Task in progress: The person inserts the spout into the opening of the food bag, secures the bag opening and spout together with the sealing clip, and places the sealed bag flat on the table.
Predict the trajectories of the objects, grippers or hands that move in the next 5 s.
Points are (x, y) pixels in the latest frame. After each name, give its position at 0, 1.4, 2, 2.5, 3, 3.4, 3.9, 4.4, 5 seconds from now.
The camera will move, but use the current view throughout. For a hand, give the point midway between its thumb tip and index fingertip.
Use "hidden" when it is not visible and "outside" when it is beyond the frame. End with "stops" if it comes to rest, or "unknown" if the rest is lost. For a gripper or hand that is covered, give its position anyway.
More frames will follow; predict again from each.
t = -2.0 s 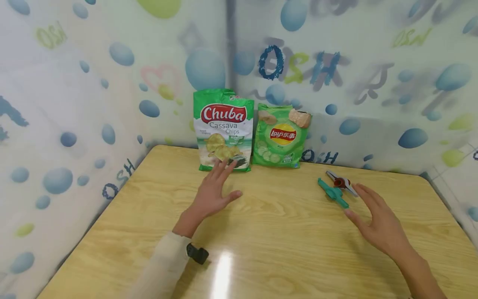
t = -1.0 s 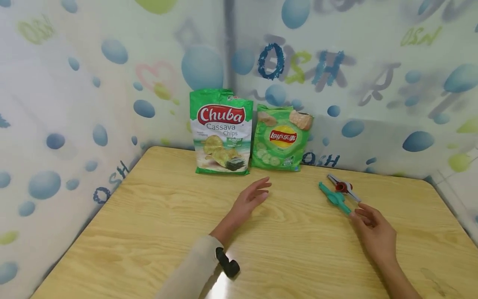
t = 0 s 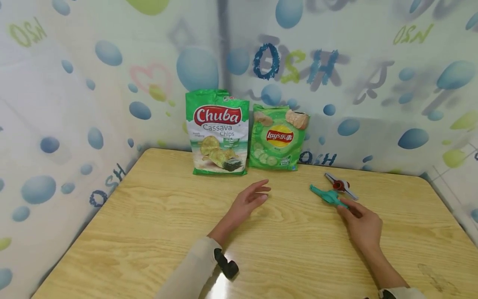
teal sealing clip: (329, 198) (281, 209) (271, 211) stops
teal capped spout: (331, 197) (286, 208) (275, 209) (275, 210) (274, 212) (273, 213) (273, 213) (272, 215) (275, 211)
left hand: (263, 189) (257, 203) (253, 209) stops
right hand: (337, 203) (295, 213) (285, 215) (285, 215) (284, 218) (283, 221) (283, 222) (279, 226) (283, 220)

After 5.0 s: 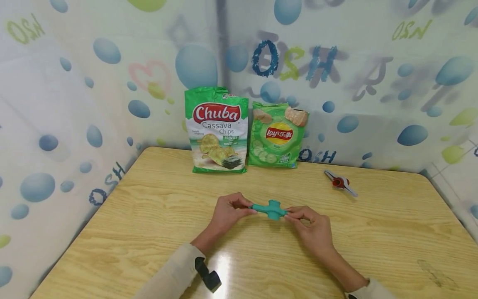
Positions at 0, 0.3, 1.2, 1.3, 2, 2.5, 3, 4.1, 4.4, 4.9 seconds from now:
teal sealing clip: (270, 210) (269, 211) (266, 214) (266, 216) (264, 220) (272, 216) (272, 217) (273, 215) (272, 215) (271, 219)
teal capped spout: (274, 208) (274, 209) (269, 214) (268, 217) (266, 219) (272, 214) (273, 216) (269, 209) stops
left hand: (251, 209) (250, 209) (248, 206) (249, 206) (251, 206) (266, 210) (272, 216) (266, 205) stops
right hand: (283, 217) (283, 218) (278, 218) (277, 220) (274, 223) (279, 217) (279, 217) (279, 218) (279, 218) (277, 222)

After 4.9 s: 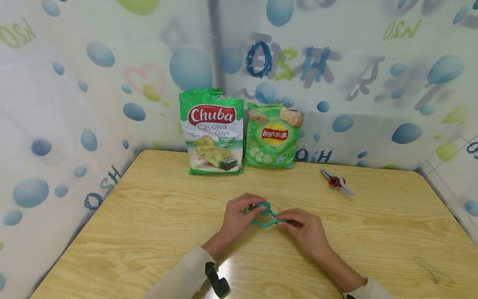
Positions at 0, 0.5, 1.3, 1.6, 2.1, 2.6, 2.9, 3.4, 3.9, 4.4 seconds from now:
teal sealing clip: (266, 219) (291, 201) (300, 202) stops
teal capped spout: (264, 208) (255, 205) stops
left hand: (260, 204) (253, 198) (253, 201) (253, 200) (236, 183) (198, 164) (192, 158) (197, 157) (201, 157) (202, 159)
right hand: (274, 222) (300, 206) (308, 209) (307, 209) (313, 199) (291, 204) (278, 205) (264, 204) (257, 202) (247, 205)

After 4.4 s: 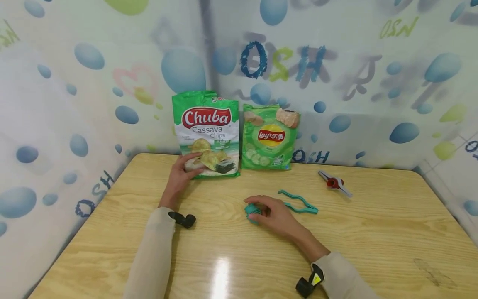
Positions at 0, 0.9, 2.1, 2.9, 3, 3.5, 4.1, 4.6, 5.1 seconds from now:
Chuba cassava chips bag: (208, 136) (211, 140) (219, 162) (246, 177) (249, 179) (253, 185) (259, 191) (259, 191) (259, 195)
teal capped spout: (252, 213) (260, 207) (290, 173) (305, 161) (310, 158) (325, 148) (311, 151) (309, 154) (306, 157)
left hand: (197, 162) (203, 170) (207, 196) (227, 211) (230, 213) (233, 217) (238, 222) (238, 220) (231, 198)
right hand: (244, 209) (252, 201) (288, 168) (306, 159) (310, 157) (329, 145) (313, 154) (306, 159) (303, 163)

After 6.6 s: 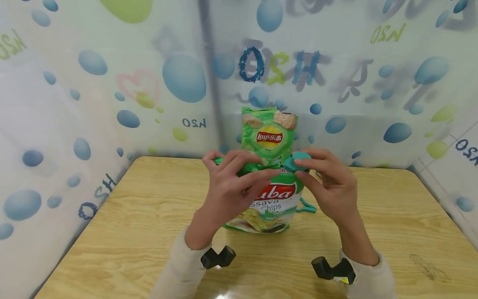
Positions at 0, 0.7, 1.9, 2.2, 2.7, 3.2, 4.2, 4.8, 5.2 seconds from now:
teal capped spout: (297, 162) (300, 167) (297, 168) stops
left hand: (271, 177) (263, 177) (282, 176) stops
right hand: (295, 170) (300, 177) (296, 177) (296, 177) (297, 181) (296, 182) (296, 182) (320, 175) (318, 195)

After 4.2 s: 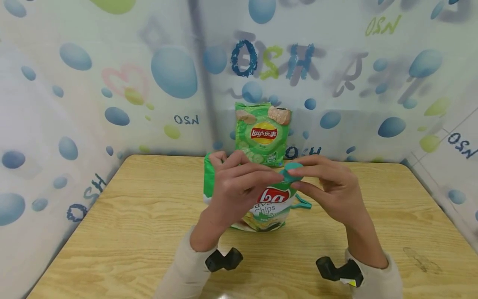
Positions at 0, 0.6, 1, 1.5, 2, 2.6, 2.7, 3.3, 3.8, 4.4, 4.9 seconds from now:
teal sealing clip: (300, 203) (300, 203) (300, 203) (300, 203) (302, 204) (303, 203) (303, 203) (302, 203) (313, 184) (331, 171) (331, 168)
right hand: (291, 181) (315, 173) (313, 192) (304, 204) (303, 208) (305, 209) (304, 209) (307, 207) (324, 192) (347, 178) (347, 174)

